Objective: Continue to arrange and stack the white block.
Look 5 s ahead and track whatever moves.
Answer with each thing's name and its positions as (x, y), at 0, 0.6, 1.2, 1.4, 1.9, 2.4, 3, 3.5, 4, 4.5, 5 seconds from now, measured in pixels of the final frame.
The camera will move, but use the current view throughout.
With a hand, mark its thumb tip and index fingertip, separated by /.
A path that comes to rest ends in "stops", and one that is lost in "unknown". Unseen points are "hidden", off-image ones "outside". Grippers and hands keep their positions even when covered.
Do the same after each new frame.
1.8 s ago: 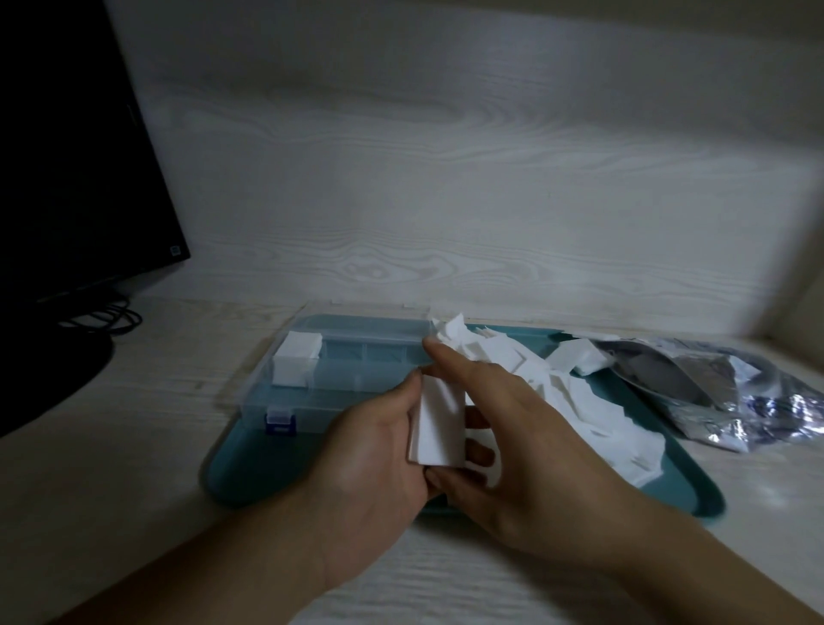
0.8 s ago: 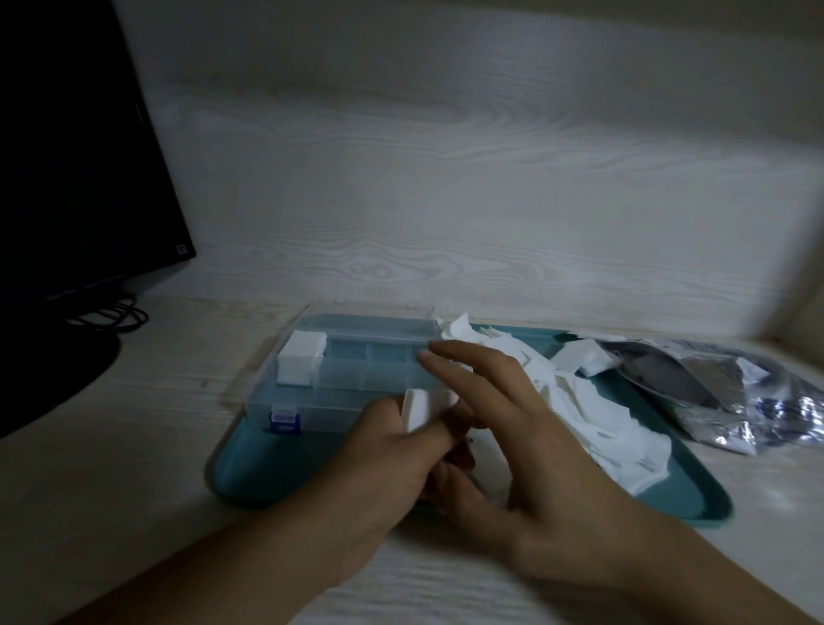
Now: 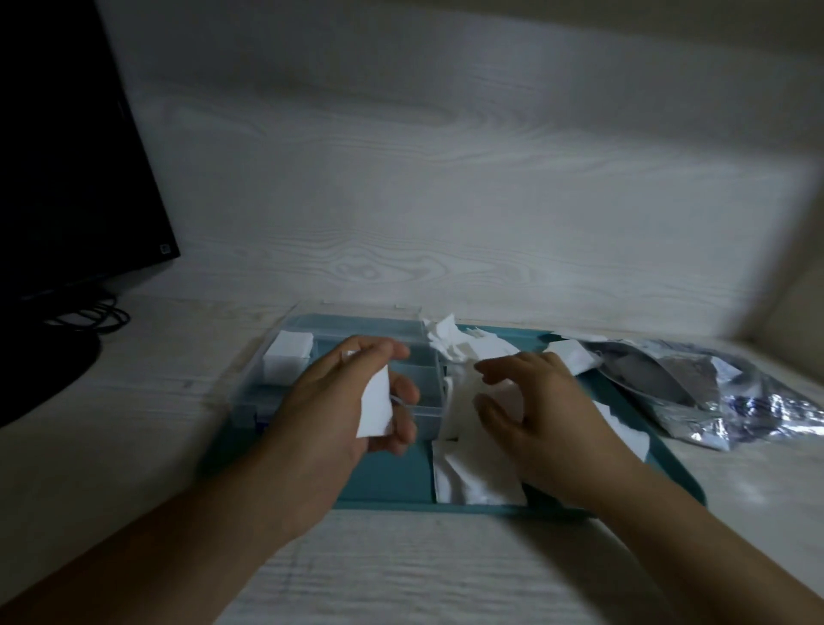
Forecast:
stack of white cotton pads: (375, 402) (388, 400) (391, 407) (402, 417) (404, 416) (402, 415) (415, 436) (387, 400) (396, 410) (415, 453) (414, 428)
white cotton pad: hidden (493, 374) (476, 367) (431, 404) (408, 413) (403, 409) hidden hidden hidden hidden hidden
white cotton pad: hidden hidden (465, 411) (423, 455) (434, 453) (441, 437) (420, 429) (389, 396) (397, 407) hidden hidden
white cotton pad: hidden hidden hidden hidden (469, 607) (469, 607) (469, 607) outside (438, 539) (436, 430) (418, 425)
left hand: (388, 351)/(410, 359) (375, 339)/(425, 356) (385, 346)/(428, 372) (403, 361)/(447, 380) (392, 358)/(441, 365) (397, 365)/(436, 356) (409, 372)/(456, 373) (372, 344)/(414, 363) (380, 350)/(428, 368) (409, 377)/(457, 381) (400, 370)/(447, 368)
right hand: (478, 394)/(468, 354) (514, 352)/(503, 341) (498, 359)/(481, 356) (448, 399)/(446, 389) (445, 394)/(447, 354) (439, 415)/(438, 396) (437, 399)/(442, 386) outside/(389, 581) (425, 541)/(405, 508) (424, 440)/(430, 409) (394, 471)/(411, 358)

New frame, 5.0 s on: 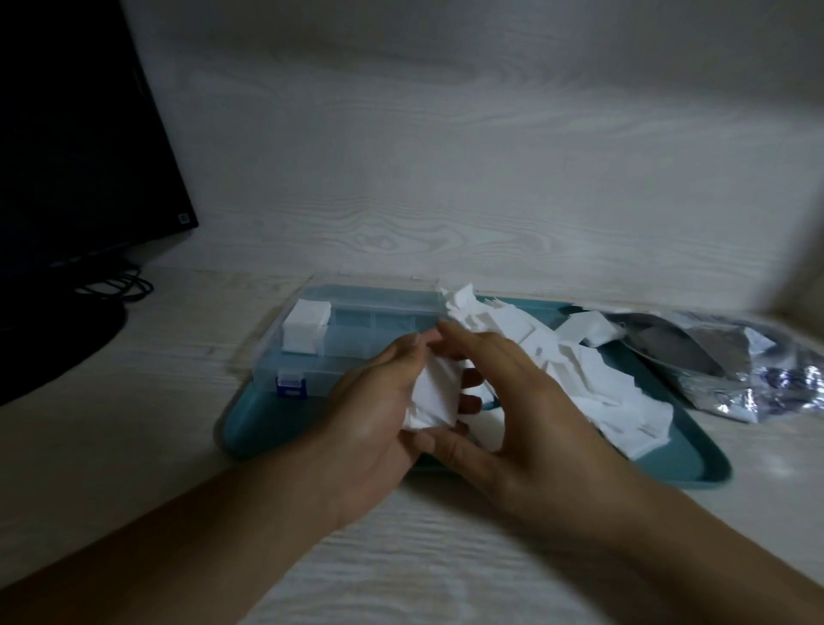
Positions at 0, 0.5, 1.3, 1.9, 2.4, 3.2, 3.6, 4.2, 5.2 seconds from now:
stack of white cotton pads: (434, 392) (430, 394) (439, 399) (438, 396) (446, 402) (422, 372) stops
small bunch of white cotton pads: hidden hidden hidden hidden hidden hidden (568, 381) (593, 340) (512, 384)
left hand: (419, 335)/(468, 334) (418, 333)/(469, 330) (423, 329)/(473, 326) (422, 330)/(470, 324) (430, 329)/(475, 335) (406, 312)/(458, 325) (412, 316)/(461, 318) (415, 322)/(460, 338) (415, 327)/(453, 337)
right hand: (415, 432)/(432, 323) (437, 421)/(440, 315) (417, 450)/(438, 306) (425, 450)/(439, 308) (417, 454)/(431, 311) (564, 317)/(559, 286) (581, 377)/(578, 350) (585, 311)/(586, 325) (508, 377)/(493, 344)

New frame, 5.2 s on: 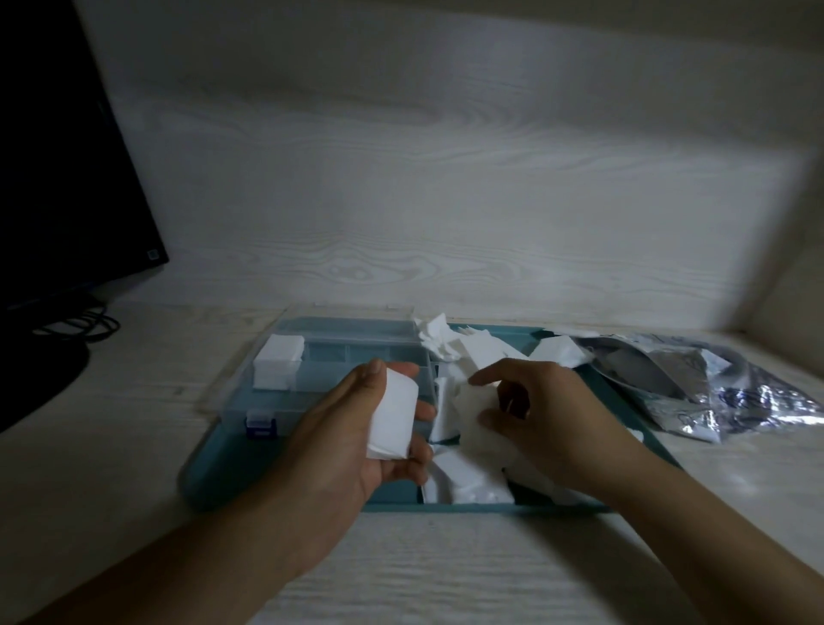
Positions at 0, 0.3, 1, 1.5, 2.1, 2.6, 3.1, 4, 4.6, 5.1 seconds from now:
stack of white cotton pads: (391, 415) (398, 418) (403, 431) (401, 420) (411, 421) (411, 421) (413, 423) (417, 433) (371, 409) (382, 421)
small bunch of white cotton pads: (484, 415) (466, 404) (430, 409) (406, 414) (418, 417) hidden hidden hidden hidden hidden
white cotton pad: hidden hidden hidden hidden hidden hidden hidden hidden (488, 412) (474, 396)
left hand: (384, 364)/(423, 371) (382, 364)/(428, 371) (391, 371)/(425, 360) (383, 367)/(421, 354) (406, 380)/(439, 359) (405, 377)/(445, 361) (401, 373)/(454, 367) (460, 450)/(467, 390) (359, 343)/(406, 374) (370, 354)/(419, 384)
right hand: (480, 409)/(464, 375) (470, 395)/(453, 362) (453, 391)/(447, 364) (436, 424)/(410, 399) (411, 456)/(417, 352) (417, 472)/(419, 345) (409, 477)/(421, 340) (400, 489)/(406, 349) (479, 428)/(459, 371) (475, 376)/(480, 374)

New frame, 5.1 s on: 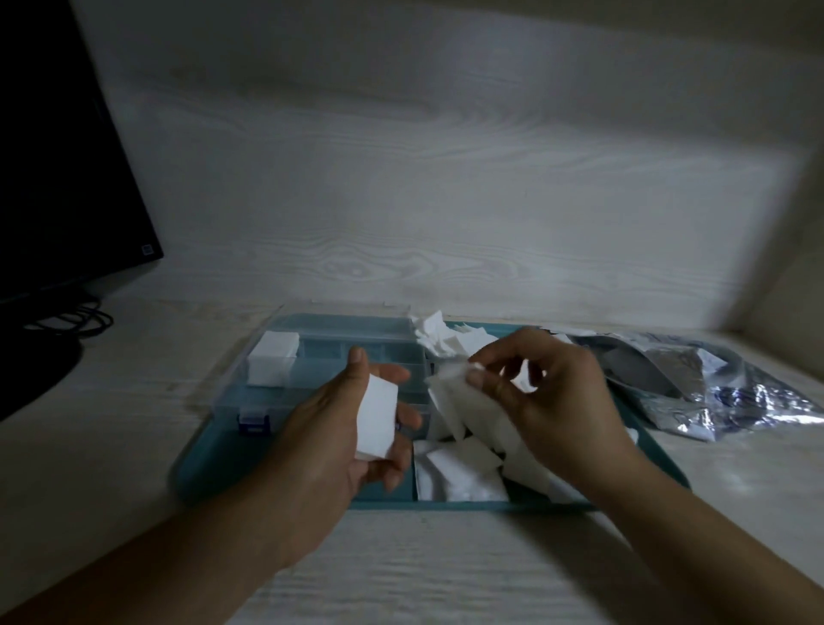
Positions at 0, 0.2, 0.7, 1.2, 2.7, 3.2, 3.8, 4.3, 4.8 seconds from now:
stack of white cotton pads: (376, 417) (376, 413) (399, 431) (404, 424) (374, 401) (374, 405) (390, 415) (383, 409) (380, 409)
white cotton pad: (469, 393) (486, 358) (413, 424) (413, 422) hidden hidden hidden hidden hidden
white cotton pad: hidden hidden hidden hidden (509, 395) (503, 390) (436, 420) (391, 405) hidden
left hand: (364, 350)/(413, 381) (369, 347)/(413, 373) (394, 375)/(441, 373) (406, 372)/(446, 365) (369, 352)/(406, 353) (373, 355)/(407, 354) (394, 369)/(428, 365) (389, 359)/(425, 358) (375, 362)/(414, 362)
right hand: (470, 373)/(475, 371) (499, 341)/(500, 322) (426, 406)/(418, 380) (399, 472)/(415, 332) (506, 391)/(493, 358) (497, 360)/(507, 360) (461, 395)/(454, 393) (465, 400)/(458, 386) (464, 478)/(463, 470)

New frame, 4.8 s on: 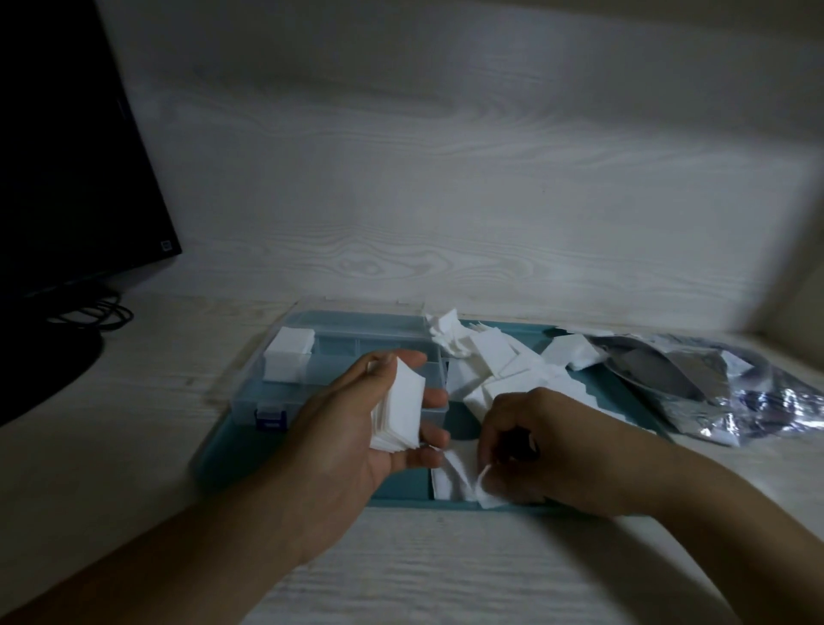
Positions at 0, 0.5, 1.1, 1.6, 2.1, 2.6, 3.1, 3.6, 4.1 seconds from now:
stack of white cotton pads: (398, 407) (417, 430) (392, 401) (395, 404) (423, 423) (422, 421) (427, 424) (399, 410) (402, 416)
white cotton pad: (494, 486) (439, 417) (398, 396) hidden hidden hidden hidden hidden hidden
white cotton pad: (461, 466) (461, 466) (481, 464) (485, 417) (439, 412) (434, 418) hidden hidden hidden
left hand: (393, 359)/(432, 361) (424, 380)/(458, 370) (383, 350)/(425, 350) (384, 355)/(424, 356) (420, 379)/(451, 367) (421, 378)/(450, 361) (429, 377)/(456, 353) (410, 382)/(432, 367) (402, 372)/(433, 373)
right hand: (482, 478)/(480, 470) (449, 404)/(449, 385) (485, 458)/(457, 440) (484, 411)/(484, 408) (447, 407)/(438, 371) (416, 470)/(426, 337) (413, 468)/(429, 340) (557, 348)/(552, 343) (525, 432)/(534, 382)

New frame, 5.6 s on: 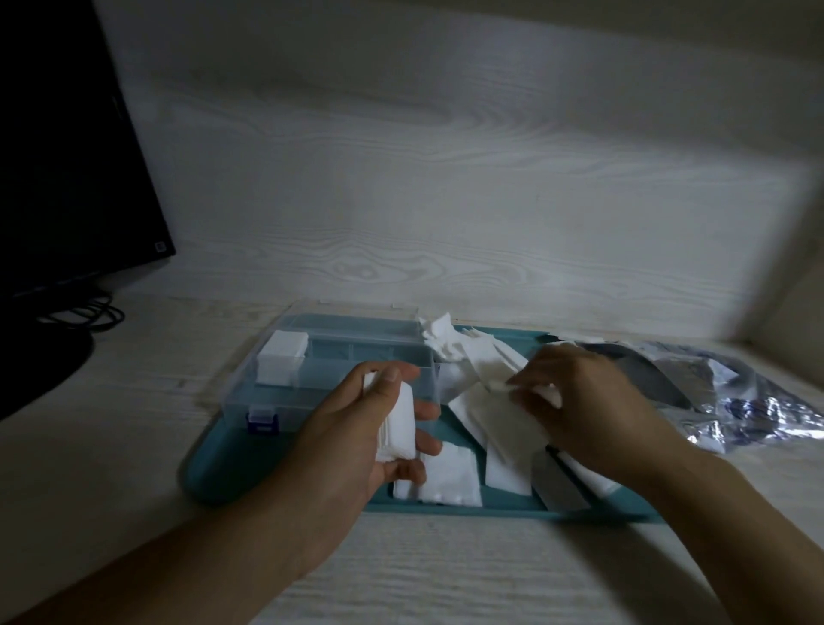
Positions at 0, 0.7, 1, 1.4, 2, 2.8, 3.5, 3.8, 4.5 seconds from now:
stack of white cotton pads: (394, 419) (414, 435) (415, 432) (408, 442) (413, 433) (415, 430) (399, 420) (399, 420) (417, 435)
white cotton pad: (525, 397) (432, 430) (422, 430) hidden hidden hidden hidden hidden hidden
white cotton pad: hidden (490, 417) (475, 415) (434, 433) (424, 430) hidden hidden hidden hidden
white cotton pad: hidden hidden hidden hidden hidden hidden (515, 404) (515, 399) (439, 425)
left hand: (396, 374)/(424, 375) (413, 392)/(449, 380) (421, 387)/(452, 375) (420, 388)/(445, 381) (422, 389)/(452, 375) (423, 387)/(446, 362) (408, 384)/(431, 366) (405, 377)/(427, 369) (427, 390)/(445, 368)
right hand: (517, 396)/(501, 393) (438, 414)/(433, 391) (462, 391)/(443, 384) (446, 412)/(441, 371) (439, 417)/(447, 345) (408, 482)/(431, 334) (506, 406)/(524, 378) (523, 364)/(529, 365) (452, 392)/(444, 376)

